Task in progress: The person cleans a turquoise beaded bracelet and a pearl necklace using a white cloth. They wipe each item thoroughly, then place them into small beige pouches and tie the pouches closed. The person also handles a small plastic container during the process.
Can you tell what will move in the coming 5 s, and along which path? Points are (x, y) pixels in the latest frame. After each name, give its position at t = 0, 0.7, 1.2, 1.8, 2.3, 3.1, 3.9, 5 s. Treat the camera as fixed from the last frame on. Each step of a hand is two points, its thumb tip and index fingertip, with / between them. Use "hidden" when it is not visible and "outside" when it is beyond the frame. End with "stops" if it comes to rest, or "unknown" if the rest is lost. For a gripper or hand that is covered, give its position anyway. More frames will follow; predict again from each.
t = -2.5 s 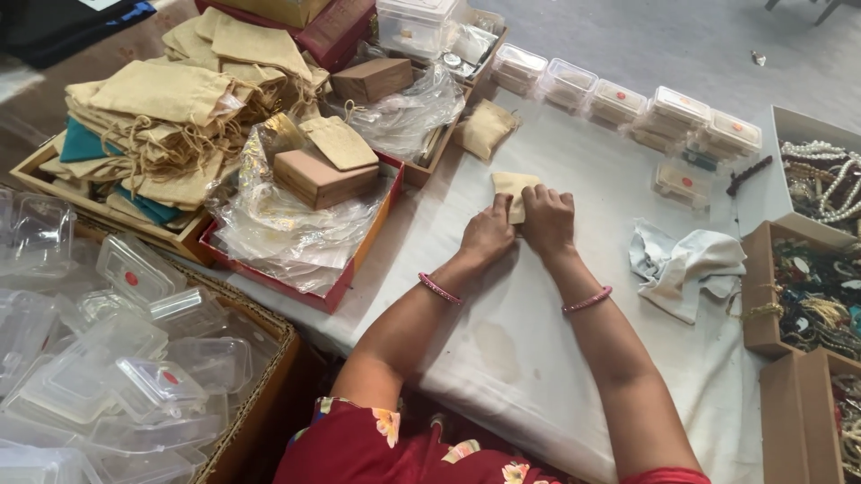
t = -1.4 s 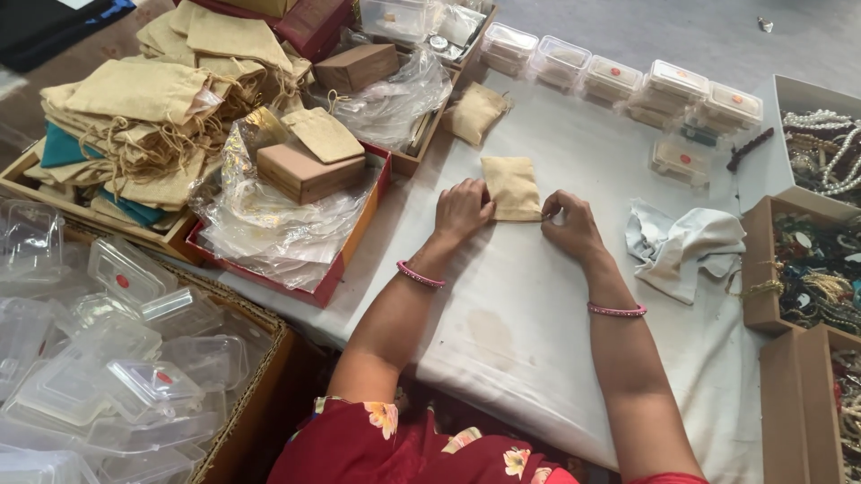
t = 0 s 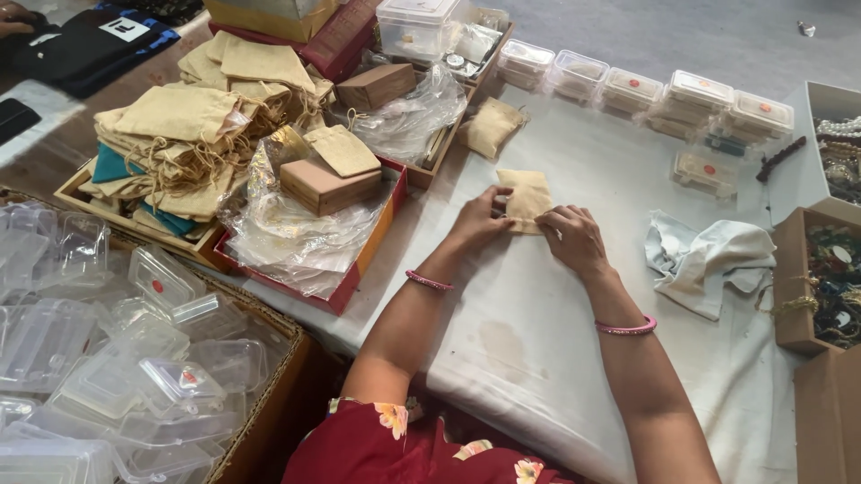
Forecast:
small beige drawstring pouch: (526, 199) (527, 198) (528, 194) (529, 201) (526, 236) (523, 231) (518, 217) (519, 242)
left hand: (516, 220)/(515, 187) (519, 209)/(520, 198) (521, 221)/(513, 212) (527, 228)/(519, 226) (511, 230)/(521, 216) (516, 225)/(525, 204) (508, 221)/(510, 209) (522, 231)/(509, 227)

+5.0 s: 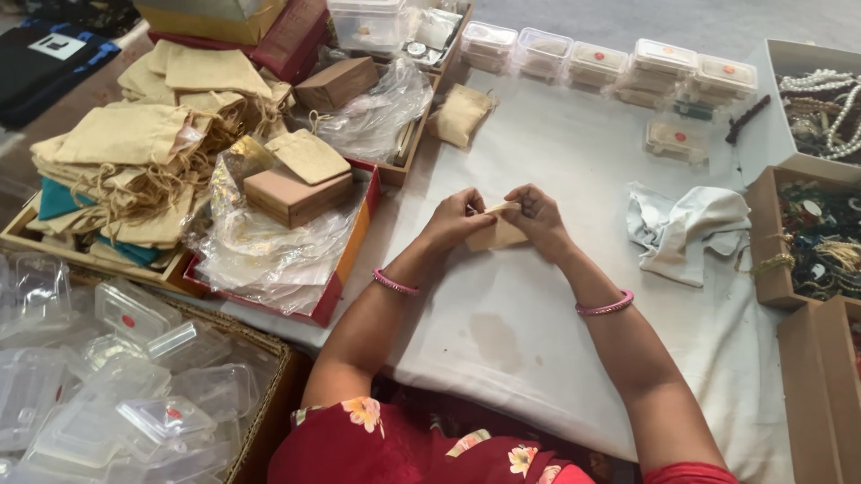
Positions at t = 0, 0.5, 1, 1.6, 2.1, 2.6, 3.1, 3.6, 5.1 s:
small beige drawstring pouch: (496, 229) (498, 222) (498, 221) (499, 221) (481, 212) (494, 215) (490, 186) (494, 173) (501, 180)
left hand: (497, 217)/(484, 215) (504, 217)/(490, 207) (495, 205)/(490, 204) (491, 202)/(485, 189) (472, 194)/(479, 189) (487, 203)/(478, 212) (501, 226)/(502, 199) (401, 167)/(394, 173) (328, 8)/outside
right hand: (505, 209)/(507, 199) (508, 209)/(513, 205) (512, 205)/(511, 185) (513, 196)/(506, 187) (483, 244)/(491, 208) (502, 199)/(506, 199) (515, 193)/(498, 187) (508, 169)/(494, 159) (513, 173)/(506, 167)

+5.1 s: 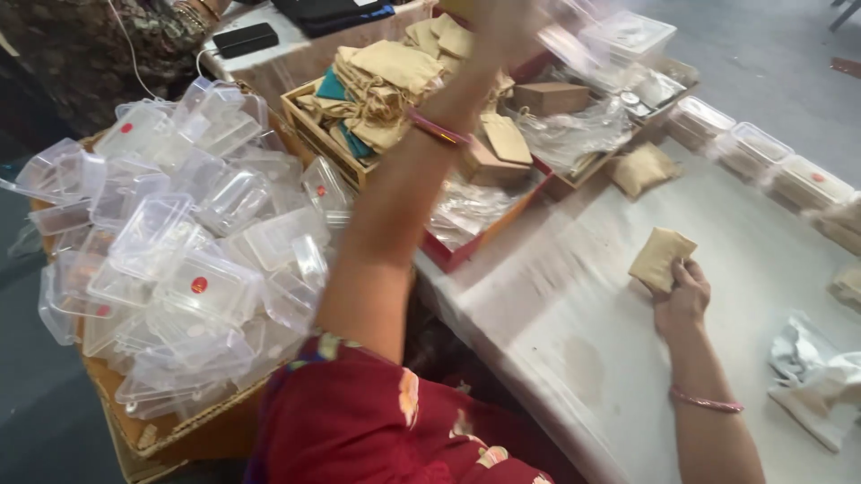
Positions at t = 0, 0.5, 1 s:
small beige drawstring pouch: (662, 259) (710, 262) (630, 263)
small clear plastic container: (579, 40) (637, 248) (639, 270)
left hand: (610, 44)/(588, 30) (631, 282)/(623, 221) (627, 308)/(630, 232)
right hand: (680, 259)/(674, 250) (716, 275)/(728, 267) (648, 281)/(644, 270)

